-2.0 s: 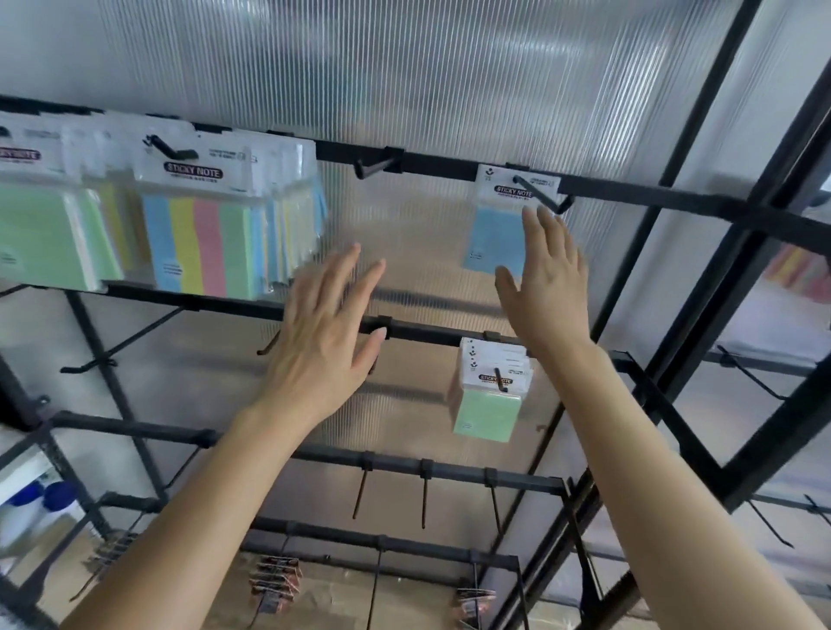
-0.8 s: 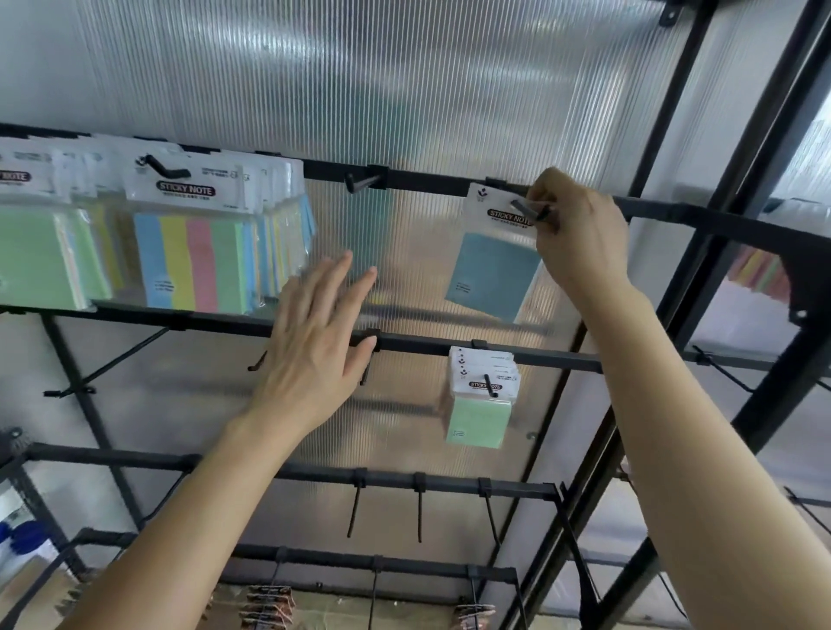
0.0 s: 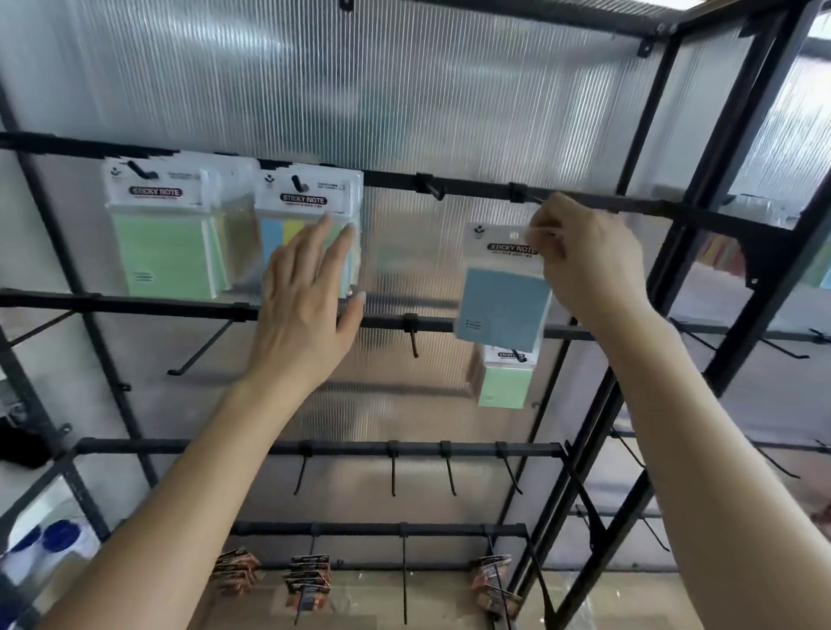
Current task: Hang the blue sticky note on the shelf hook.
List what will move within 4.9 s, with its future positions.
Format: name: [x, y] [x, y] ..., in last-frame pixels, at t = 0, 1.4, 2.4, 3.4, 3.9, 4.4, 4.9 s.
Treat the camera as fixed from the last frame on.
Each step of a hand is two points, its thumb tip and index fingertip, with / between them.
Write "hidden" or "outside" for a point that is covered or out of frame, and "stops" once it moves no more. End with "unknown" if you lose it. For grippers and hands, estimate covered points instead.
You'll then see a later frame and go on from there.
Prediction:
blue sticky note pack: [504, 288] [405, 303] [581, 434] outside outside outside outside
blue-yellow-pink-green striped sticky note pack: [299, 234] [304, 235] [486, 415] [814, 434] [799, 338] [774, 255] [768, 247]
left hand: [358, 288]/[342, 229] [276, 163]/[272, 166] [481, 374]/[478, 375] outside [821, 302]/[817, 306] [807, 213]/[792, 217] [807, 203]/[801, 212]
right hand: [541, 224]/[535, 225] [434, 243]/[435, 247] [621, 394]/[618, 397] outside outside outside outside

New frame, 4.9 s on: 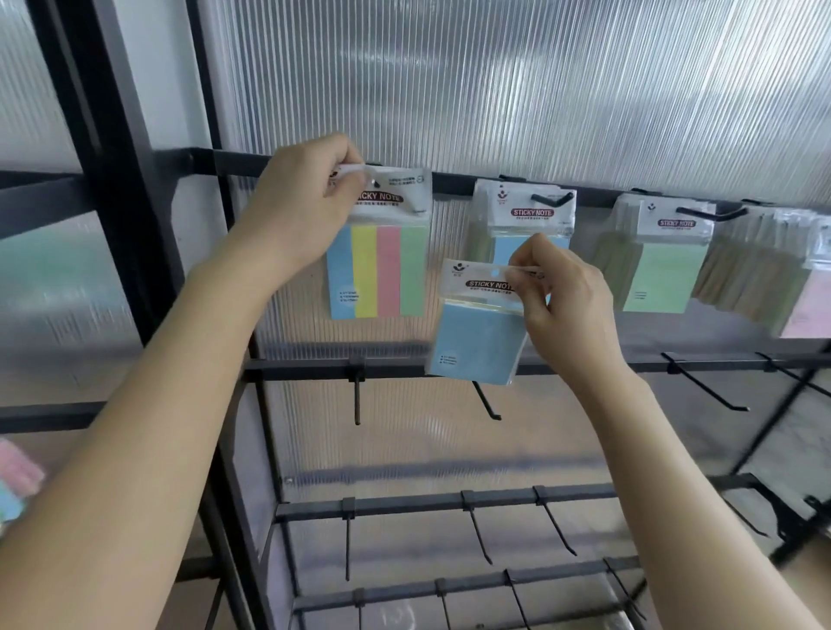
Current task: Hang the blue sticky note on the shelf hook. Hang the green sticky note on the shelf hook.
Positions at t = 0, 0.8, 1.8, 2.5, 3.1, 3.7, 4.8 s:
blue sticky note pack: [479, 323] [498, 332] [548, 259] [544, 259] [531, 252] [531, 252] hidden
left hand: [364, 163]/[364, 183] [359, 177]/[341, 158] [485, 322]/[472, 259] [474, 312]/[463, 251] [472, 329]/[459, 271] [429, 514]/[403, 451] outside
right hand: [512, 269]/[513, 274] [530, 277]/[533, 283] [582, 193]/[578, 201] [567, 196]/[566, 204] [571, 215]/[585, 172] [493, 465]/[489, 392] outside

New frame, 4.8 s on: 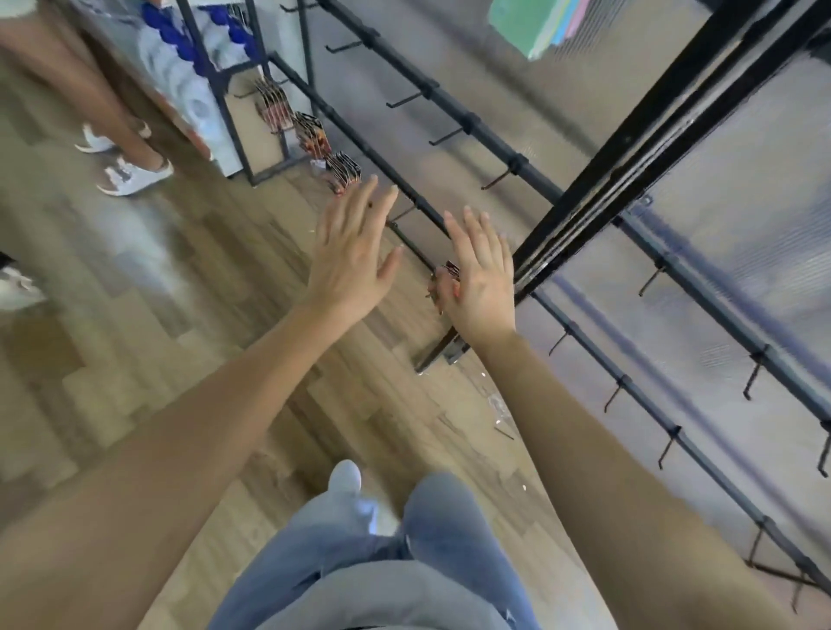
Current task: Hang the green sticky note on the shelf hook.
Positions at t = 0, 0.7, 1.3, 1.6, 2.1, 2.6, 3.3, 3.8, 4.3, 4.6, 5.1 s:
left hand: [399, 243]/[389, 184] [299, 158]/[291, 106] [263, 87]/[266, 37] [238, 65]/[257, 23] outside outside outside outside outside outside outside
right hand: [447, 267]/[450, 217] [364, 179]/[370, 132] [333, 126]/[352, 85] [291, 99]/[315, 55] outside outside outside outside outside outside outside

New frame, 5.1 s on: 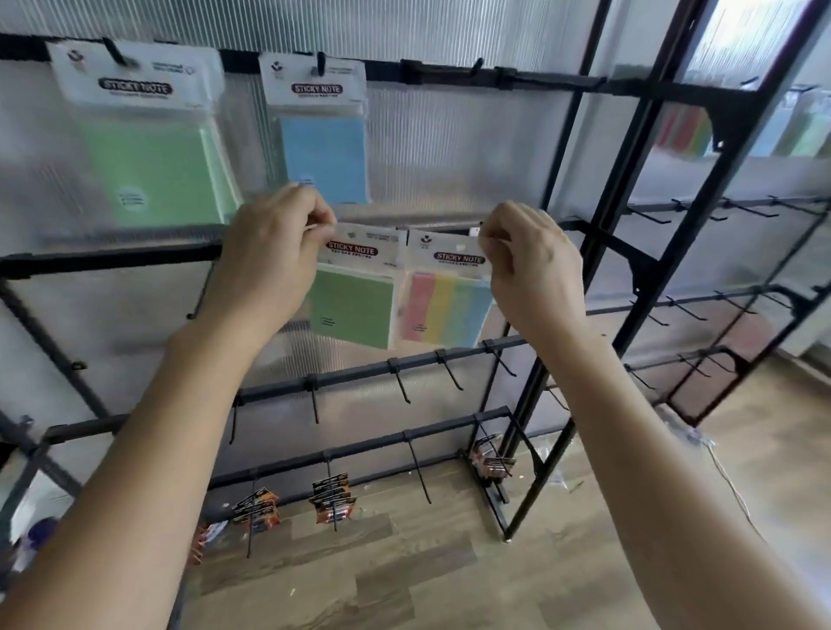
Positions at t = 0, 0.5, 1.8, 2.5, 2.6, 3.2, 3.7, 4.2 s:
green sticky note pack: [355, 288] [530, 329] [725, 231] [677, 200] [673, 204] [680, 206] [678, 205] [693, 222]
pink-yellow-green-blue striped sticky note pack: [448, 291] [608, 329] [783, 236] [728, 190] [725, 182] [727, 117] [715, 121] [720, 126]
left hand: [327, 219]/[327, 224] [543, 272]/[543, 278] [744, 194]/[753, 197] [697, 170]/[705, 173] [694, 174]/[700, 176] [697, 175]/[705, 176] [691, 175]/[699, 175] [703, 189]/[710, 191]
right hand: [503, 243]/[491, 245] [684, 289]/[674, 289] outside [768, 157]/[767, 160] [763, 145]/[761, 148] [764, 73]/[754, 77] [746, 79]/[737, 80] [764, 137]/[768, 109]

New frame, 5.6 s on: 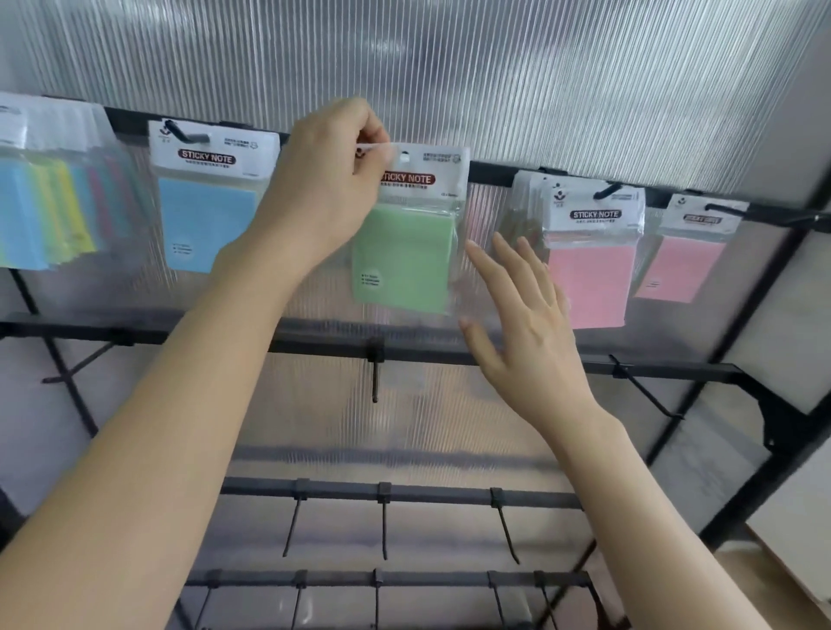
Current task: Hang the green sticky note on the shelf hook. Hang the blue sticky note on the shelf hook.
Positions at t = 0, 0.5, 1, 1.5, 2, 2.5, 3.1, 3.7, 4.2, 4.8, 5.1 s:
left hand: [385, 136]/[381, 144] [391, 144]/[393, 151] [391, 150]/[380, 138] [362, 327]/[348, 266] [209, 518]/[191, 451] outside outside outside outside outside outside
right hand: [469, 317]/[473, 242] [469, 314]/[472, 245] [459, 329]/[457, 265] [438, 383]/[438, 314] [282, 491]/[287, 416] outside outside outside outside outside outside

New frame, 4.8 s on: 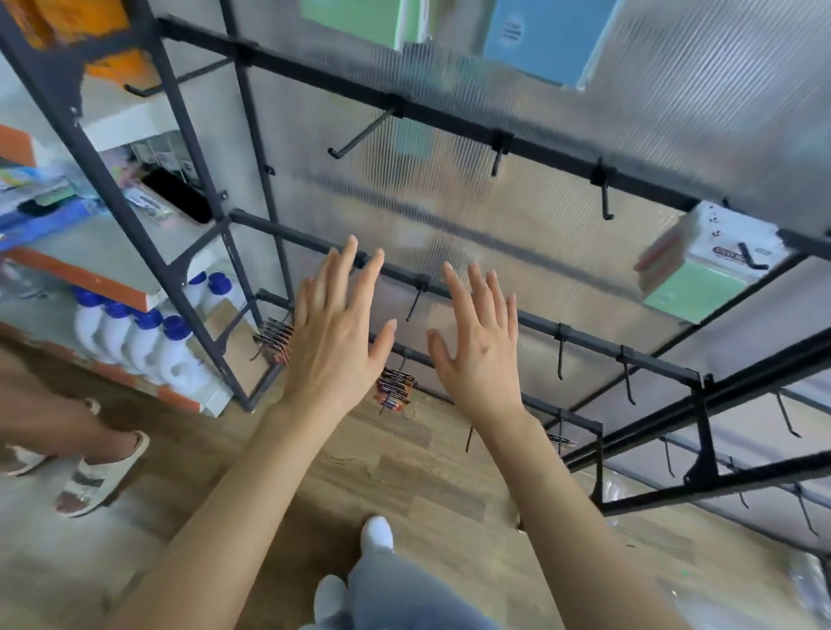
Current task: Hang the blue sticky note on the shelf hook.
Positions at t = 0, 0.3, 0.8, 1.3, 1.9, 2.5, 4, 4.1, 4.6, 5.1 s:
green sticky note pack: [356, 10] [356, 10] [356, 10] outside outside [359, 31] outside outside outside outside
blue sticky note pack: [551, 26] [551, 26] [551, 26] [582, 11] [592, 15] [555, 135] outside outside outside outside
left hand: [391, 317]/[372, 255] [394, 194]/[377, 116] outside outside outside outside outside outside outside outside
right hand: [435, 326]/[451, 264] [459, 213]/[484, 138] outside outside outside outside outside outside outside outside

